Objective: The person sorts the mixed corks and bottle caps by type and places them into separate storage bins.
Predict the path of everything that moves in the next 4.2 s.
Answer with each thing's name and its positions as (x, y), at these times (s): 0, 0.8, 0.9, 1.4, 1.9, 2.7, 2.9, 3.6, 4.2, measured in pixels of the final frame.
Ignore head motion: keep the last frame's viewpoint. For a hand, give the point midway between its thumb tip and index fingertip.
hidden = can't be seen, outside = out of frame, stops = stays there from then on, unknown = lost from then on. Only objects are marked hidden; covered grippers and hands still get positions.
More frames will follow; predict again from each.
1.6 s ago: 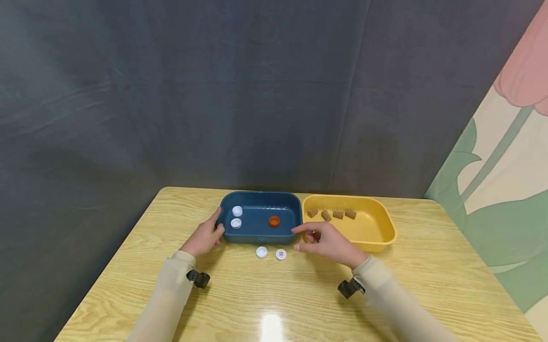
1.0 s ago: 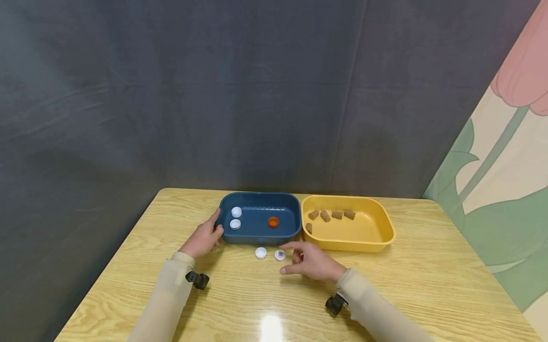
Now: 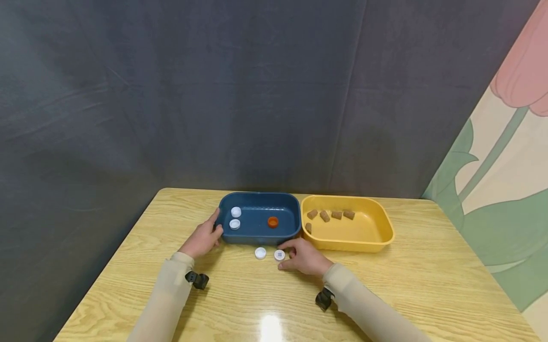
white bottle cap with printed code: (279, 255) (279, 256) (279, 256) (278, 258) (278, 254) (279, 233) (278, 228) (269, 210) (265, 210)
right hand: (283, 259) (283, 261) (283, 261) (281, 262) (281, 259) (282, 237) (281, 232) (273, 215) (270, 214)

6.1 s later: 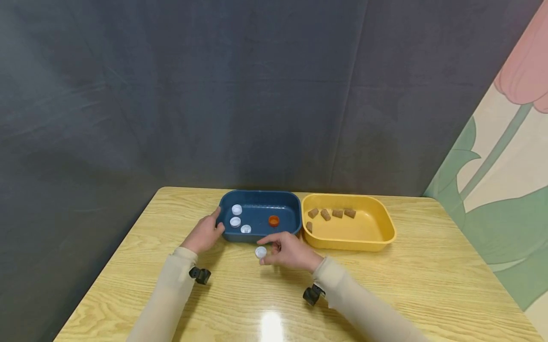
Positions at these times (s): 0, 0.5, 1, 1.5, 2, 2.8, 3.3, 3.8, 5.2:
plain white bottle cap: (260, 252) (260, 252) (261, 260) (261, 260) (261, 259) (258, 258) (261, 239) (268, 219) (267, 212)
right hand: (264, 254) (265, 257) (266, 260) (265, 262) (265, 263) (262, 262) (263, 243) (270, 221) (272, 214)

